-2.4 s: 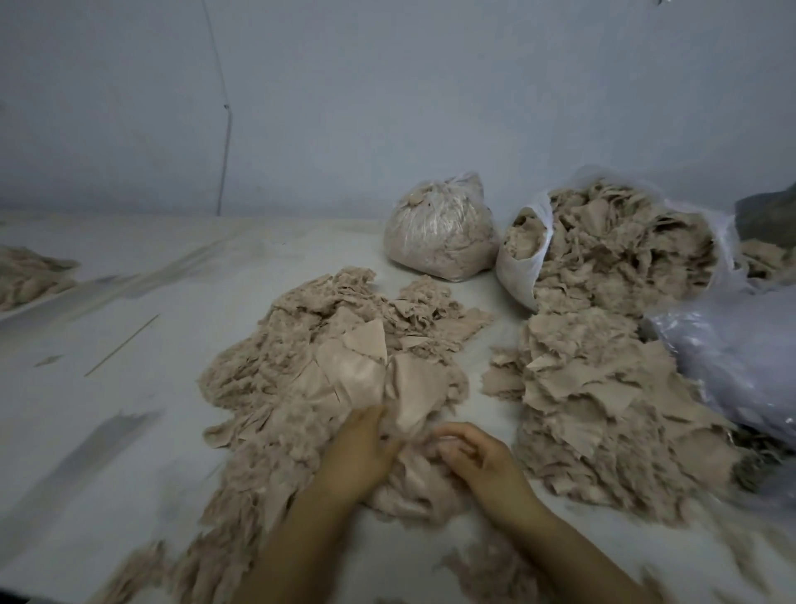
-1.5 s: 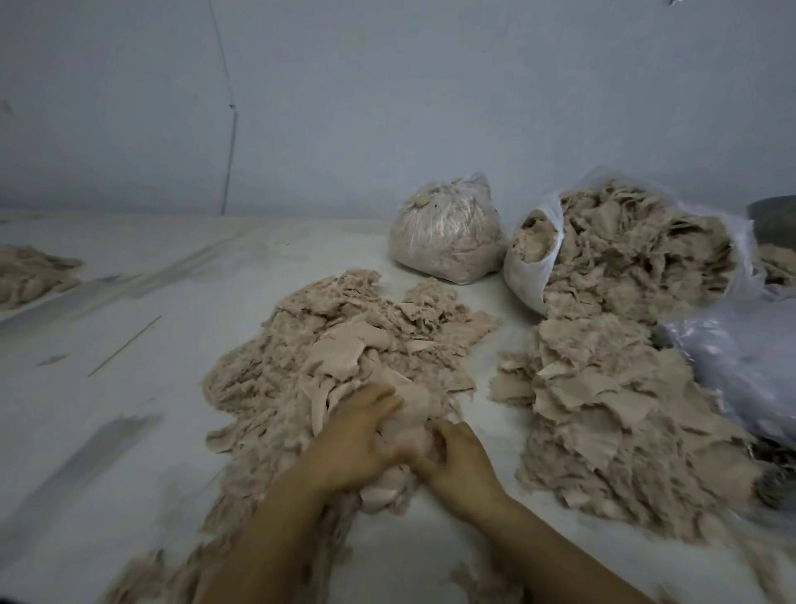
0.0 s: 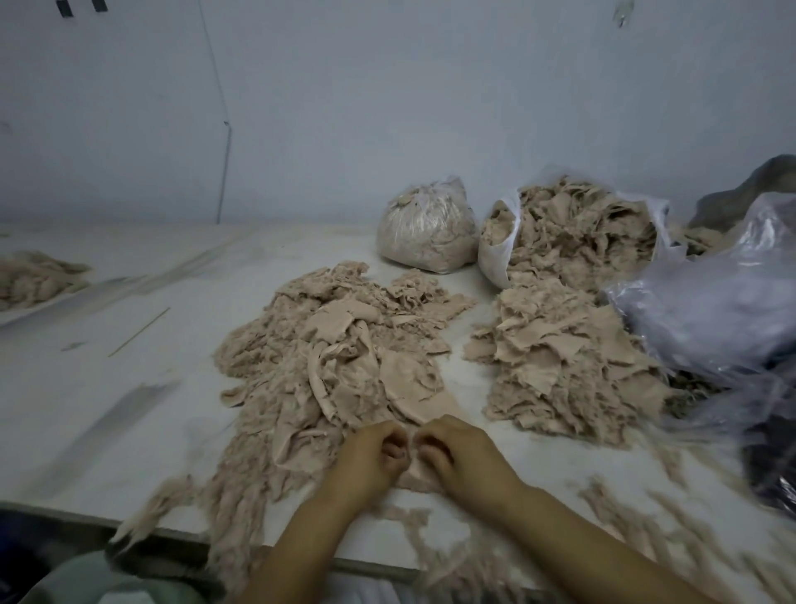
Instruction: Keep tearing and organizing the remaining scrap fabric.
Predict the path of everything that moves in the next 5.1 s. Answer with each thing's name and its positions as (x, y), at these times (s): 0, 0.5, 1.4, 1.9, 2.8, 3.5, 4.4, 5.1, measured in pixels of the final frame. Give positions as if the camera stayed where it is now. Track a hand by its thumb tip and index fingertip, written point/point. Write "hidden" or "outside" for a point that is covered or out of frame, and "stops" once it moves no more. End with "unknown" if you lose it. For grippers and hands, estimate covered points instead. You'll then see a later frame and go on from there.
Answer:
beige fabric scrap: (423, 417) (429, 422) (457, 473) (415, 441) (420, 416) (434, 445) (416, 413) (557, 304)
left hand: (405, 453)/(412, 439) (413, 433)/(425, 430) (450, 427)/(440, 386) (429, 393)/(428, 413) (416, 368)/(433, 387) (420, 409)/(428, 408) (415, 363)/(419, 385) (412, 401)/(405, 398)
right hand: (418, 441)/(410, 433) (427, 464)/(413, 463) (450, 435)/(463, 433) (481, 397)/(496, 414) (452, 408)/(454, 421) (435, 421)/(448, 424) (482, 397)/(480, 426) (514, 341)/(521, 322)

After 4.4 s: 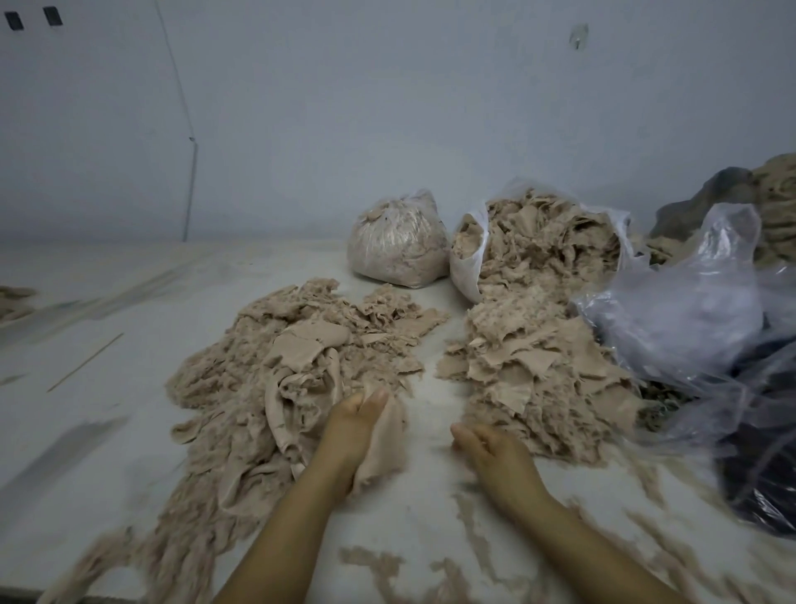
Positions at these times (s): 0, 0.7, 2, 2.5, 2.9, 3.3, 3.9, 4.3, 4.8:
beige fabric scrap: (383, 442) (525, 319) (521, 325) (521, 325) (521, 325) (521, 325) (521, 325) hidden hidden
beige fabric scrap: hidden (382, 414) (410, 443) (420, 453) (433, 453) (367, 442) (455, 397) (498, 329) (488, 342)
left hand: (383, 386)/(388, 410) (383, 426)/(376, 422) (420, 390)/(406, 404) (434, 408)/(403, 424) (447, 414)/(443, 418) (380, 395)/(378, 413) (388, 390)/(378, 418) (396, 419)/(389, 403) (357, 435)/(350, 460)
right hand: (454, 419)/(454, 451) (485, 359)/(491, 338) (420, 391)/(417, 412) (437, 392)/(423, 399) (440, 394)/(423, 403) (469, 403)/(469, 435) (451, 352)/(467, 379) (524, 292)/(545, 275) (395, 476)/(417, 479)

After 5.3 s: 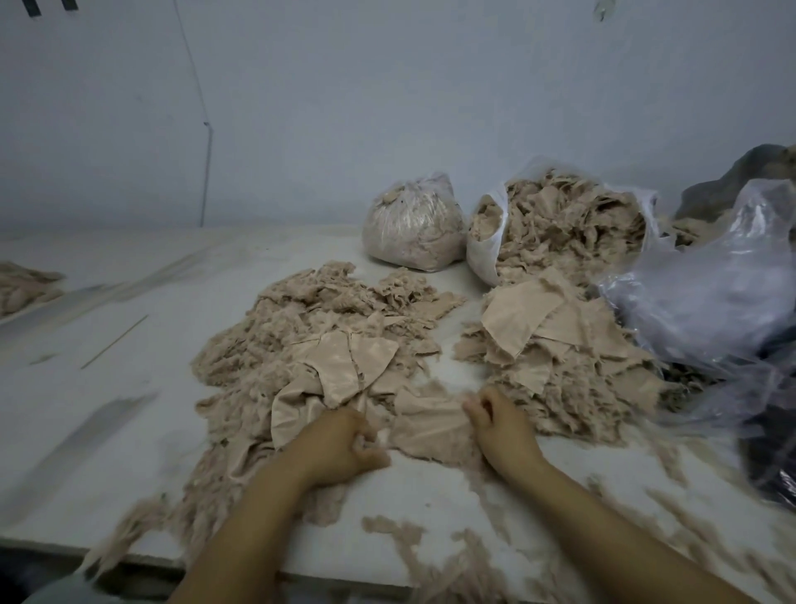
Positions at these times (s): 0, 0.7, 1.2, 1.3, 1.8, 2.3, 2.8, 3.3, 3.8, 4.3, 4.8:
beige fabric scrap: (432, 427) (455, 439) (424, 411) (397, 403) (485, 318) (528, 299) (528, 299) (528, 299) (528, 299) hidden hidden
beige fabric scrap: hidden hidden hidden hidden hidden (403, 396) (435, 409) (446, 405) (466, 381) (537, 291) (537, 291)
beige fabric scrap: hidden hidden hidden hidden hidden hidden hidden hidden hidden (409, 371) (470, 382)
left hand: (391, 446)/(374, 448) (461, 383)/(456, 401) (397, 363)/(403, 385) (384, 359)/(381, 385) (369, 369)/(364, 389) (398, 423)/(399, 390) (413, 355)/(420, 339) (409, 362)/(403, 384) (418, 354)/(416, 380) (387, 316)/(416, 337) (415, 359)/(411, 377)
right hand: (468, 396)/(481, 414) (465, 372)/(462, 379) (465, 420)/(476, 448) (473, 435)/(489, 474) (514, 276)/(513, 283) (404, 404)/(409, 409) (436, 387)/(433, 381) (461, 375)/(458, 384) (456, 339)/(470, 350) (398, 402)/(415, 384) (480, 377)/(476, 388)

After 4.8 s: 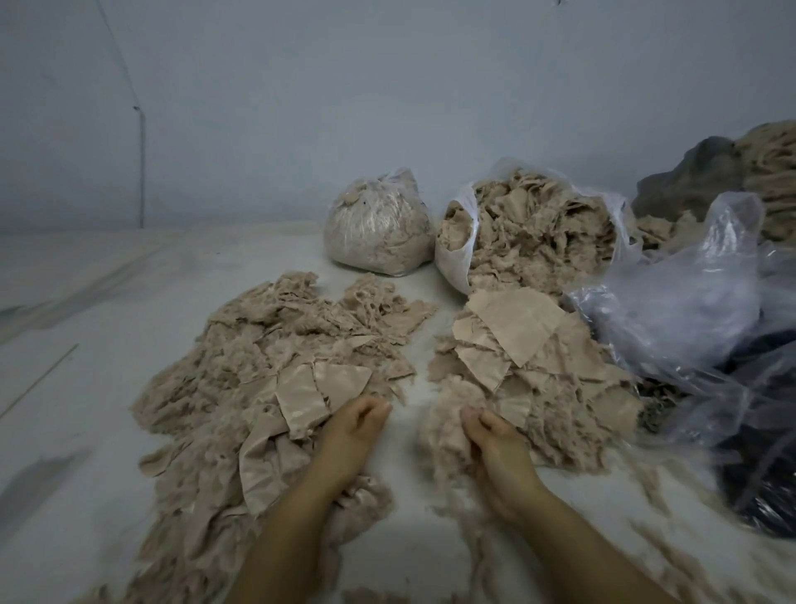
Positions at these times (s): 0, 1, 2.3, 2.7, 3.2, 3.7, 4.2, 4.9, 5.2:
beige fabric scrap: (451, 426) (416, 467) (484, 339) (508, 331) (508, 331) (508, 331) (508, 331) hidden hidden
beige fabric scrap: hidden hidden (322, 386) (326, 375) (361, 394) (437, 420) (448, 415) (491, 344) (514, 332)
left hand: (390, 399)/(386, 423) (428, 430)/(440, 443) (347, 414)/(346, 427) (333, 397)/(341, 405) (358, 409)/(363, 439) (350, 393)/(365, 413) (375, 395)/(377, 444) (363, 408)/(355, 439) (354, 523)/(356, 499)
right hand: (460, 413)/(457, 429) (423, 412)/(425, 422) (492, 283)/(496, 307) (501, 355)/(507, 338) (396, 392)/(393, 400) (455, 362)/(457, 387) (465, 363)/(454, 364) (505, 291)/(504, 300) (379, 424)/(392, 440)

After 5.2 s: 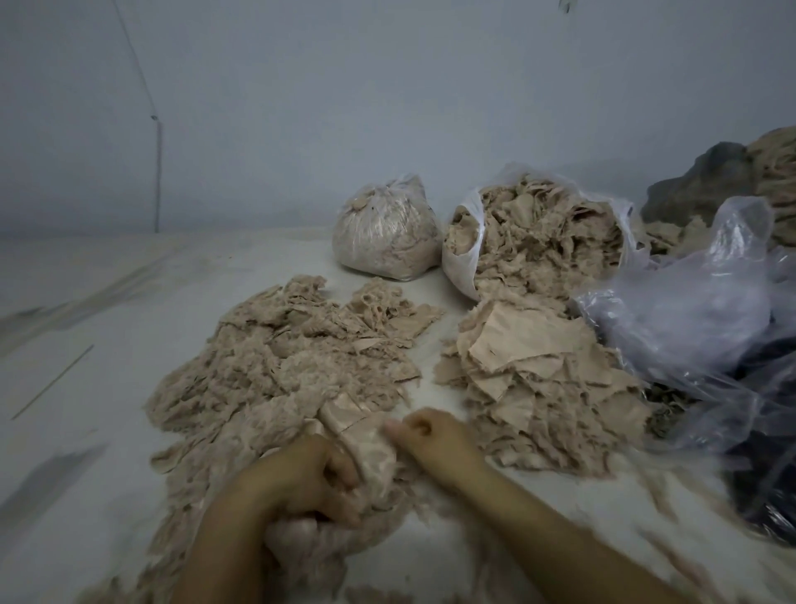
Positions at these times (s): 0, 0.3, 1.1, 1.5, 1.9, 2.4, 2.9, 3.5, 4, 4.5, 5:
beige fabric scrap: (367, 451) (373, 456) (454, 423) (421, 433) (385, 415) (365, 405) (507, 340) (529, 356) stops
beige fabric scrap: hidden hidden hidden hidden hidden hidden hidden (389, 439) (397, 433) (422, 430) (442, 442)
left hand: (357, 522)/(360, 499) (381, 395)/(389, 414) (370, 385)/(358, 407) (400, 380)/(411, 402) (345, 345)/(363, 353) (352, 348)/(371, 350) (395, 433)/(401, 411) (371, 400)/(374, 418) (373, 413)/(390, 402) (404, 422)/(405, 403) (396, 408)/(397, 376)
right hand: (383, 425)/(396, 441) (383, 422)/(391, 428) (463, 391)/(448, 377) (422, 382)/(418, 419) (418, 421)/(448, 458) (424, 409)/(424, 433) (526, 301)/(549, 282) (404, 443)/(390, 415) (375, 457)/(389, 390) (435, 395)/(423, 408) (441, 399)/(424, 407)

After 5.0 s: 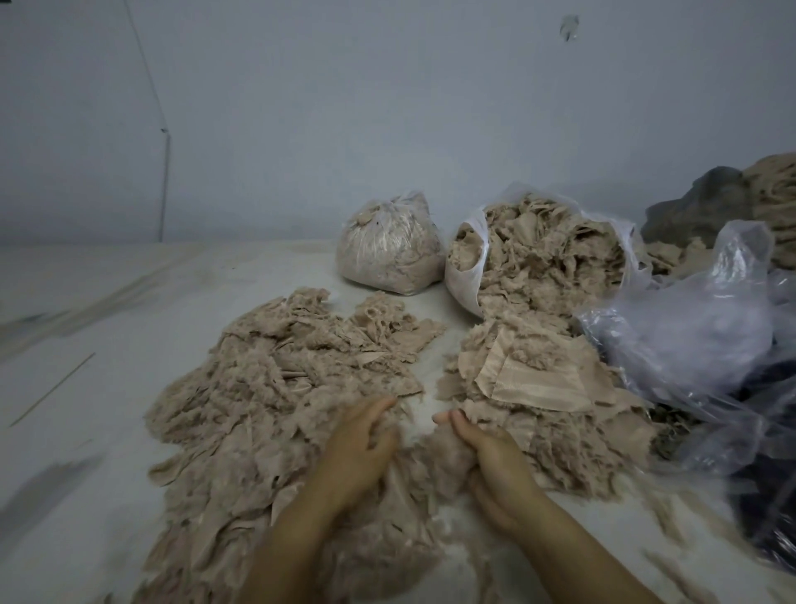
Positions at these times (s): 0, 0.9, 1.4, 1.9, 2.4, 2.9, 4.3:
beige fabric scrap: (448, 458) (495, 439) (501, 367) (523, 361) stops
beige fabric scrap: hidden hidden hidden hidden (385, 451) (417, 455) (445, 444)
left hand: (401, 422)/(402, 391) (419, 504)/(415, 500) (411, 426)/(417, 418) (422, 483)/(417, 471) (359, 418)/(378, 408) (369, 445)/(384, 432) (378, 395)/(378, 424)
right hand: (447, 414)/(429, 422) (515, 391)/(504, 396) (531, 329)/(541, 305) (511, 383)/(525, 361) (387, 462)/(396, 461) (442, 428)/(431, 433) (461, 414)/(454, 437)

